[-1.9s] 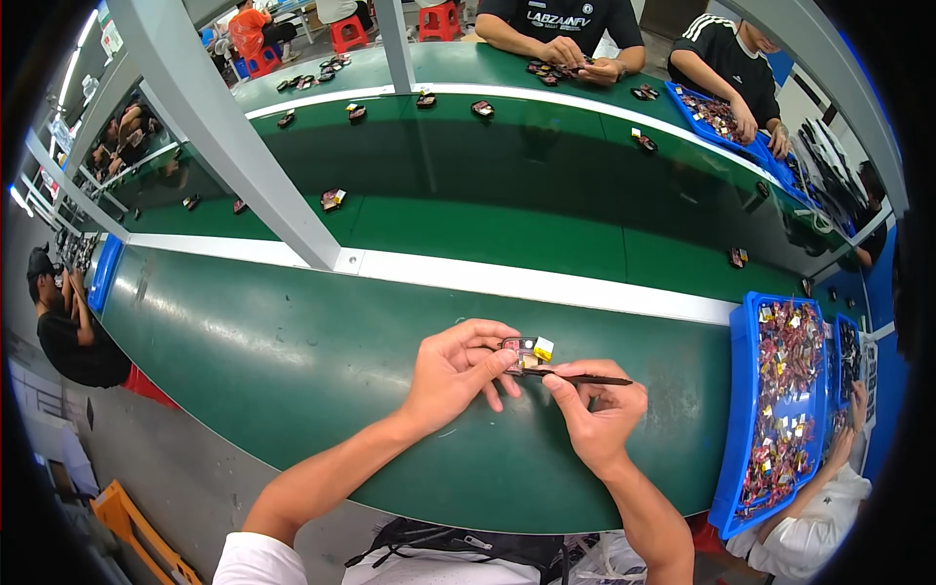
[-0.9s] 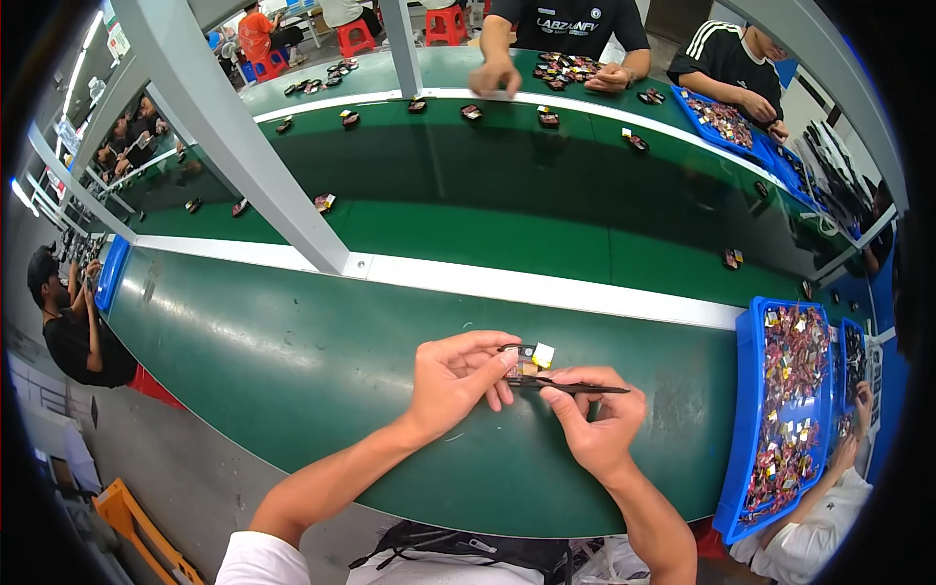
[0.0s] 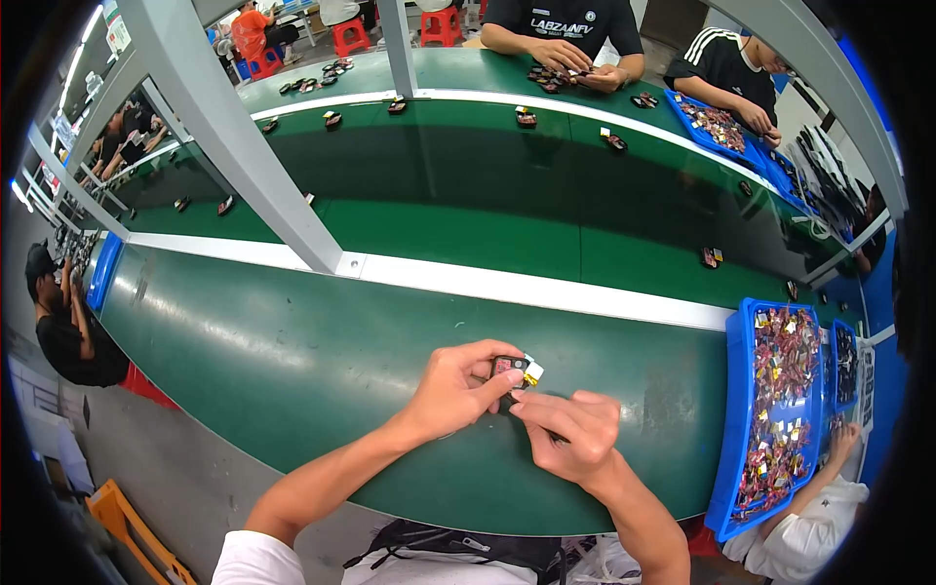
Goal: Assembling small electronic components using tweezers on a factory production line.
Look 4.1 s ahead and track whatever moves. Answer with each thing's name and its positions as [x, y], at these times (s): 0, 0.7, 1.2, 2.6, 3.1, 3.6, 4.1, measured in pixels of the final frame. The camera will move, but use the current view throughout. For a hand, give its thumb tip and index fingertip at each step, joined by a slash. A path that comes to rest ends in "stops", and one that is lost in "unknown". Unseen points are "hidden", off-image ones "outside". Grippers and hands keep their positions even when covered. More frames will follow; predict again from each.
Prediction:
black tweezers: [538, 414] [534, 415] [525, 427] [593, 366] [590, 360] [589, 362] [584, 366]
small black electronic module with yellow-silver battery: [513, 373] [511, 371] [510, 374] [406, 217] stops
left hand: [514, 370]/[522, 357] [512, 374]/[508, 356] [509, 372]/[505, 361] [482, 375]/[503, 344] [487, 362]/[503, 336] stops
right hand: [533, 407]/[525, 410] [534, 410]/[522, 410] [525, 418]/[510, 414] [576, 362]/[582, 357] stops

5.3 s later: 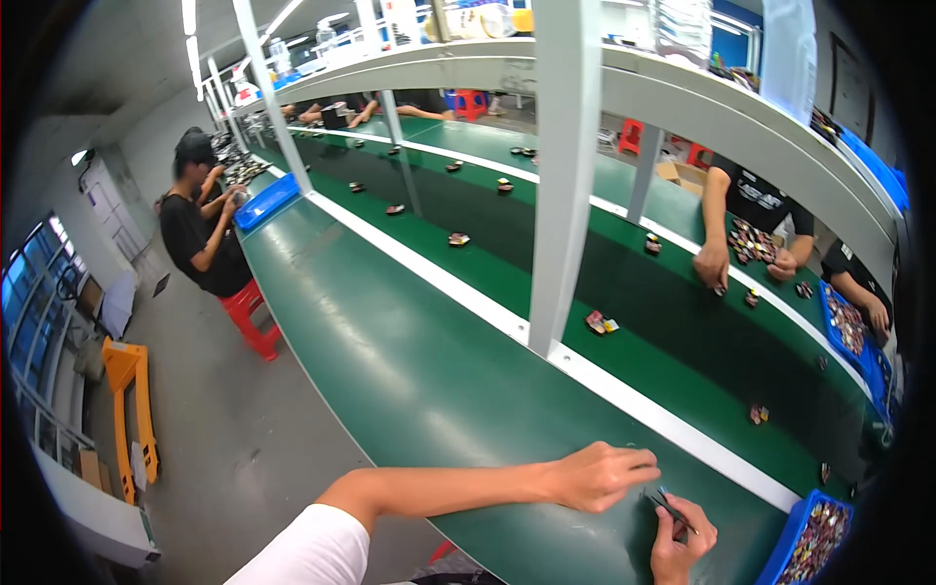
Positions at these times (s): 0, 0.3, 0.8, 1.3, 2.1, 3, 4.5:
black tweezers: [673, 510] [664, 515] [662, 523] [655, 527] [653, 528] [650, 533] [653, 512]
left hand: [620, 478]/[648, 466] [631, 513]/[643, 499] [633, 510]/[631, 504] [626, 507]/[621, 506] [623, 507]/[620, 506] [613, 506]/[622, 506] [671, 359]/[669, 354]
right hand: [665, 510]/[670, 504] [663, 512]/[667, 505] [655, 518]/[658, 512] [650, 521]/[654, 519] [649, 522]/[653, 520] [645, 524]/[650, 523] [637, 508]/[648, 503]

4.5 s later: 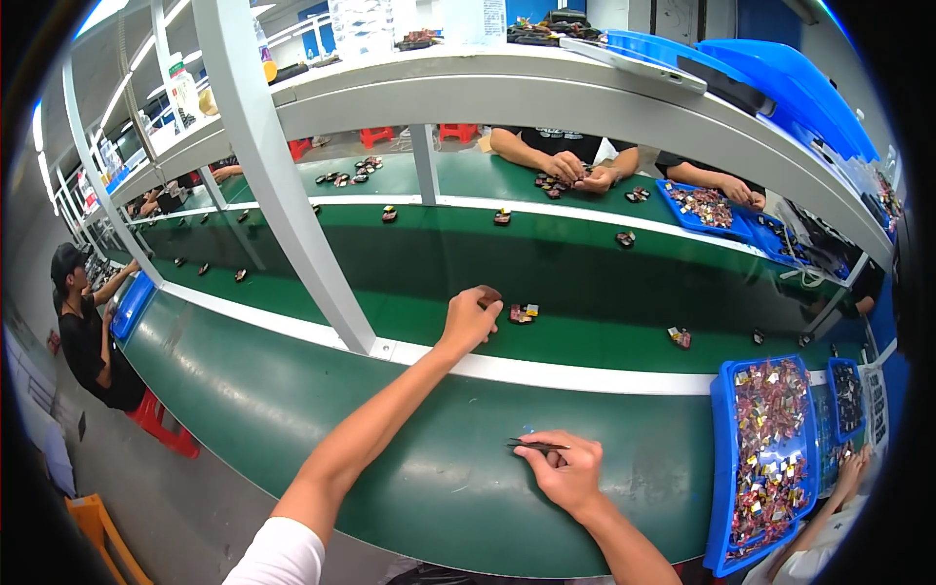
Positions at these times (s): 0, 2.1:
black tweezers: [538, 445] [581, 431]
small black electronic module with yellow-silver battery: [522, 313] [522, 422]
left hand: [499, 304]/[497, 300] [525, 432]/[532, 420]
right hand: [521, 447]/[527, 438] [558, 441]/[572, 432]

